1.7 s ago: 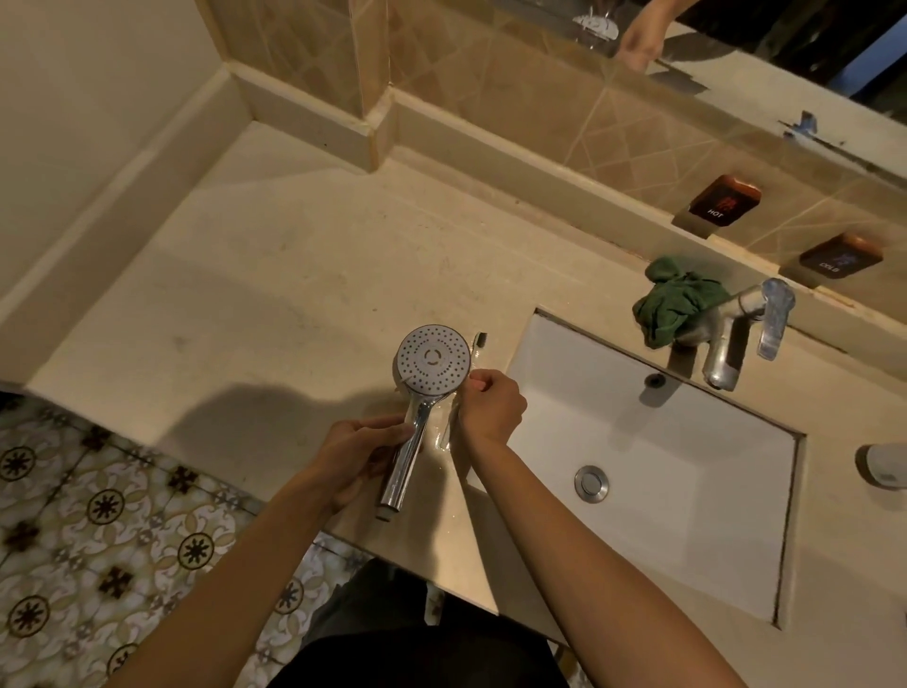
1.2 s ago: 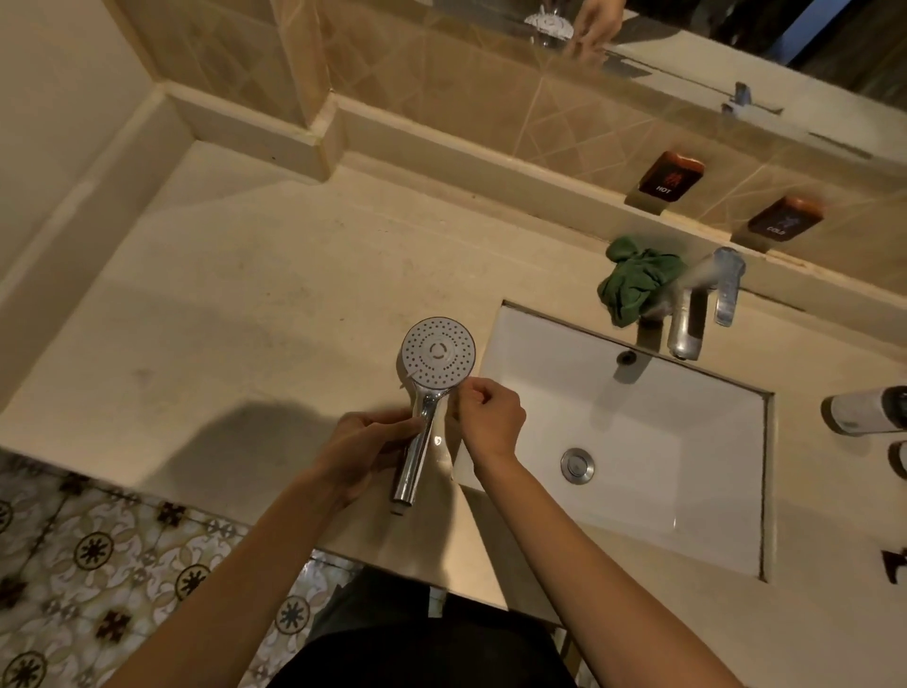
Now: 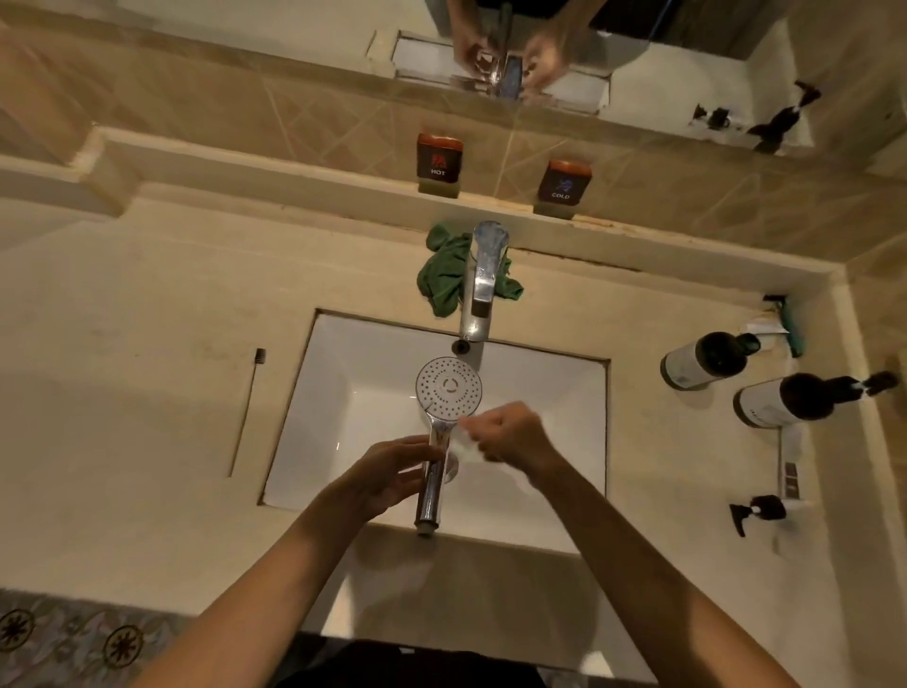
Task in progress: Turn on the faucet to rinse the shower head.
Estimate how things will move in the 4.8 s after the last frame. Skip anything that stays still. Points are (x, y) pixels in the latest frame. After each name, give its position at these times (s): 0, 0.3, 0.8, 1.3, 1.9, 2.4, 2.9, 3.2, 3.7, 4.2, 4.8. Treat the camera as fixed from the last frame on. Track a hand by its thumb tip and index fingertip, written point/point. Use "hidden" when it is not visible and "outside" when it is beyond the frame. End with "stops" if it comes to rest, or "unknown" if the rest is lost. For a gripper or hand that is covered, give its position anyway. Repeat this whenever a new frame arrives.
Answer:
chrome handheld shower head: (442, 423) (446, 411) (463, 409) (458, 419) (448, 429) (447, 437) (455, 424) (445, 448) (446, 453) (451, 445) (447, 433)
left hand: (441, 457)/(450, 448) (445, 437)/(451, 437) (468, 442)/(468, 441) (463, 446)/(461, 447) (452, 453)/(450, 450) (449, 464)/(449, 458) (456, 454)/(462, 445) (449, 469)/(444, 468) (446, 470)/(444, 467) (451, 463)/(449, 461) (448, 457)/(450, 454)
right hand: (462, 421)/(474, 437) (483, 304)/(487, 258) (486, 301)/(487, 273) (499, 323)/(489, 275) (487, 288)/(492, 255) (478, 285)/(486, 252) (478, 283)/(485, 252) (479, 284)/(486, 253) (480, 285)/(487, 255) (487, 325)/(483, 280) (499, 370)/(499, 349)

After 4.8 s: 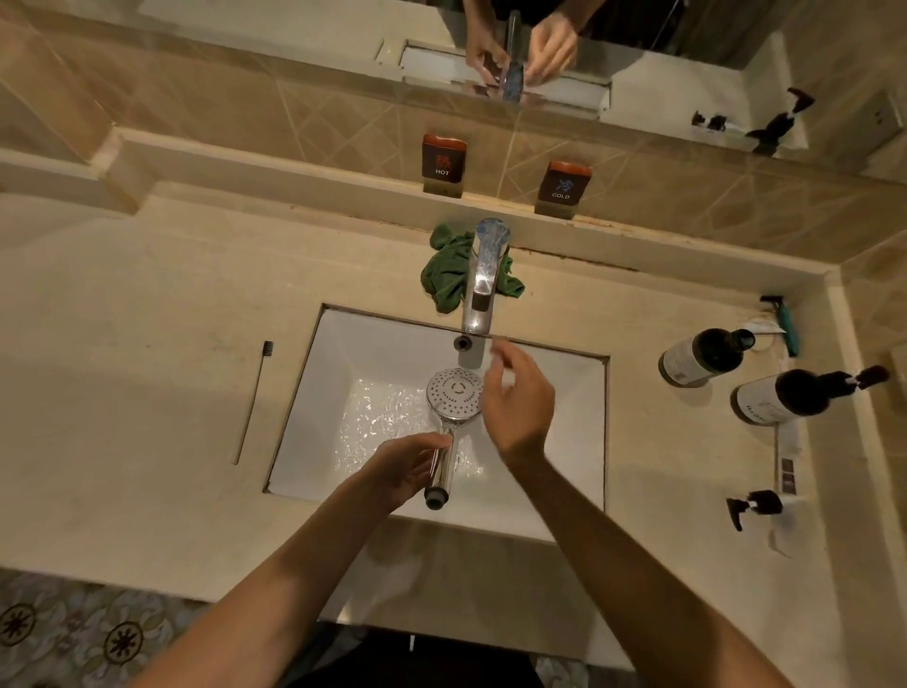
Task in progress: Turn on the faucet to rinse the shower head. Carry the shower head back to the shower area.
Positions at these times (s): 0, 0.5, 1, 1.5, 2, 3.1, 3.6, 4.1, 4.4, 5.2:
chrome handheld shower head: (449, 424) (463, 426) (472, 436) (473, 443) (481, 436) (523, 547) outside outside outside hidden
left hand: (449, 447)/(451, 445) (454, 448)/(460, 451) (463, 459)/(468, 464) (468, 467)/(471, 464) (476, 470)/(483, 453) (490, 583)/(505, 587) outside outside outside outside
right hand: (500, 362)/(500, 341) (458, 431)/(451, 437) (460, 445)/(461, 454) (465, 451)/(472, 460) (479, 444)/(463, 444) (509, 557)/(502, 547) outside outside outside outside

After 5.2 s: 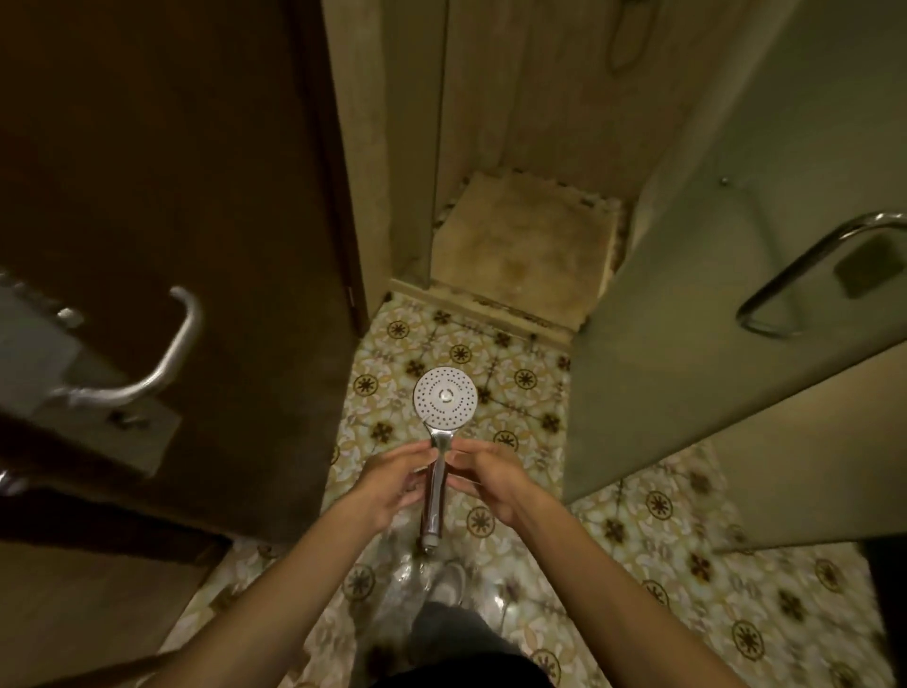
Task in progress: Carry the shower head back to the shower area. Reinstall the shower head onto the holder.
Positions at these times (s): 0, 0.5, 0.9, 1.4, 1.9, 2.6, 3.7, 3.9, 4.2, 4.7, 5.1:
chrome handheld shower head: (442, 437) (505, 314) (523, 229) (560, 162) (591, 107) (601, 46) outside outside outside outside outside
left hand: (440, 457)/(438, 443) (504, 328)/(498, 326) (521, 237)/(522, 238) (558, 168)/(561, 168) (591, 112)/(588, 115) (601, 50)/(602, 54) outside outside outside outside outside
right hand: (446, 462)/(438, 449) (512, 336)/(502, 334) (526, 243)/(522, 242) (559, 175)/(554, 173) (592, 119)/(588, 113) (601, 56)/(598, 49) outside outside outside outside outside

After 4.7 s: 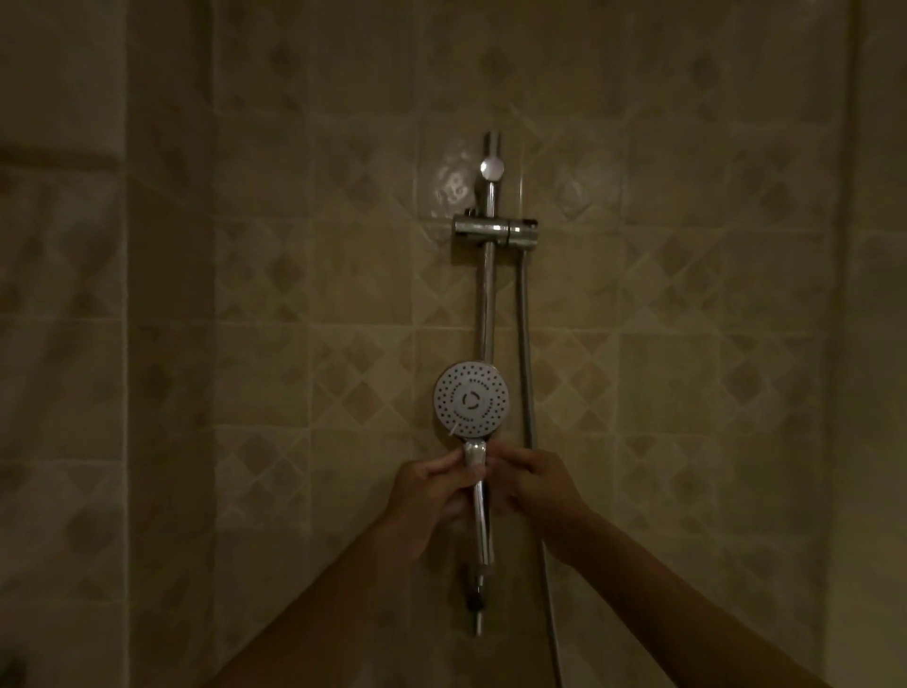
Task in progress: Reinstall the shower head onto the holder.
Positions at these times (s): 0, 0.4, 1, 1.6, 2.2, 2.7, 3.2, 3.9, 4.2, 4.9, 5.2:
chrome handheld shower head: (475, 444) (463, 367) (457, 299) (452, 307) (451, 315) (462, 322) (440, 348) (455, 384) (468, 392) (485, 401) (480, 407)
flexible metal shower hose: (533, 475) (533, 475) (529, 387) (549, 379) (569, 372) (557, 431) (540, 572) (546, 669) outside outside outside
left hand: (487, 472)/(482, 451) (473, 390)/(469, 367) (469, 321)/(466, 307) (460, 329)/(458, 310) (459, 336)/(458, 318) (470, 341)/(467, 322) (453, 369)/(449, 354) (473, 406)/(463, 386) (482, 417)/(475, 396) (498, 428)/(489, 404) (491, 434)/(484, 409)
right hand: (488, 466)/(476, 453) (471, 389)/(463, 372) (528, 270)/(535, 265) (532, 254)/(529, 254) (552, 225)/(560, 231) (549, 298)/(537, 299) (525, 456)/(507, 456) (503, 524)/(505, 513) (517, 531)/(506, 543) (534, 536)/(511, 550) (518, 551)/(512, 547)

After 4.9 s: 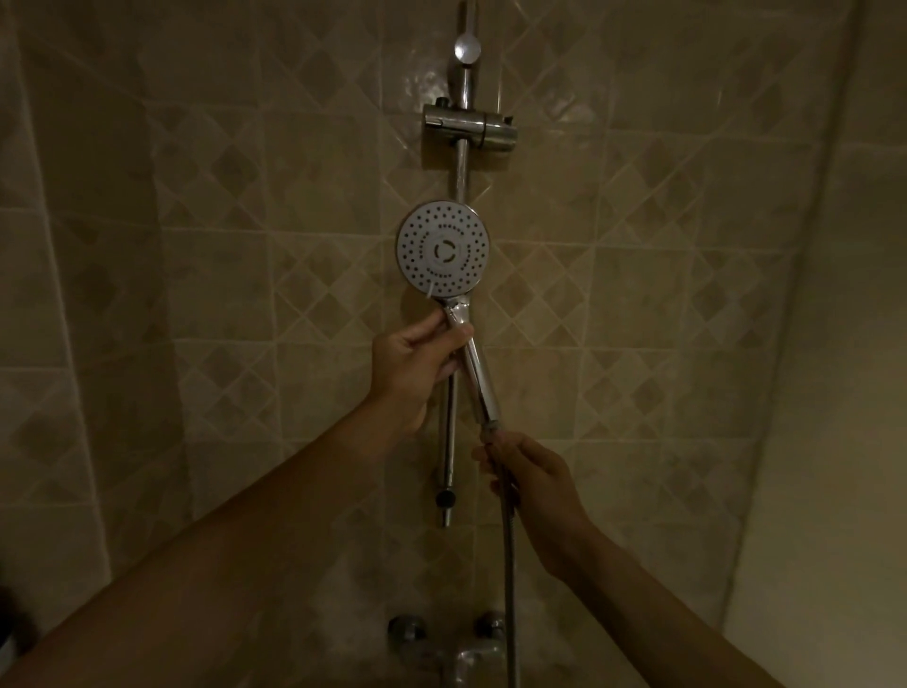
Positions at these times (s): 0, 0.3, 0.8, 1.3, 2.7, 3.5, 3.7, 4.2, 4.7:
chrome handheld shower head: (455, 306) (450, 313) (458, 327) (468, 330) (470, 333) (482, 331) (478, 331) (478, 332) (477, 341)
flexible metal shower hose: (510, 567) (506, 572) (504, 581) (506, 591) (492, 580) (493, 583) (502, 578) (504, 581) (487, 596)
left hand: (467, 333)/(459, 310) (461, 339)/(454, 316) (467, 351)/(470, 333) (477, 355)/(465, 336) (475, 359)/(465, 338) (489, 353)/(474, 330) (487, 352)/(474, 332) (482, 352)/(475, 335) (483, 361)/(480, 346)
right hand: (499, 432)/(477, 446) (483, 446)/(478, 444) (486, 473)/(474, 471) (485, 474)/(483, 469) (496, 456)/(470, 471) (488, 456)/(475, 456) (481, 459)/(484, 448) (476, 460)/(478, 465) (491, 467)/(474, 471)

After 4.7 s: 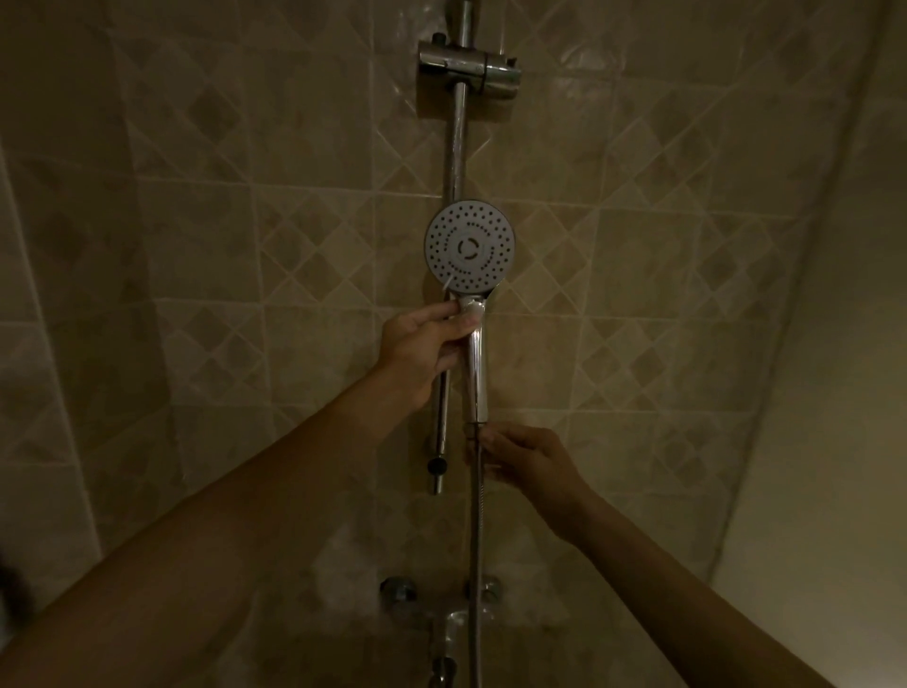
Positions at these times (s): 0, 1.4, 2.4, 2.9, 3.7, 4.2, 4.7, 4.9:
chrome handheld shower head: (472, 304) (476, 327) (506, 406) (516, 476) (514, 622) (552, 650) (583, 668) (594, 672)
flexible metal shower hose: (476, 560) (494, 586) (477, 638) outside outside outside outside outside
left hand: (478, 325)/(476, 310) (486, 335)/(485, 335) (507, 412)/(516, 412) (501, 490)/(509, 479) (416, 662)/(429, 656) (452, 682)/outside (444, 686)/outside (443, 686)/outside
right hand: (484, 434)/(466, 437) (476, 446)/(467, 470) (498, 478)/(481, 469) (494, 549)/(500, 543) outside/(512, 685) outside outside outside

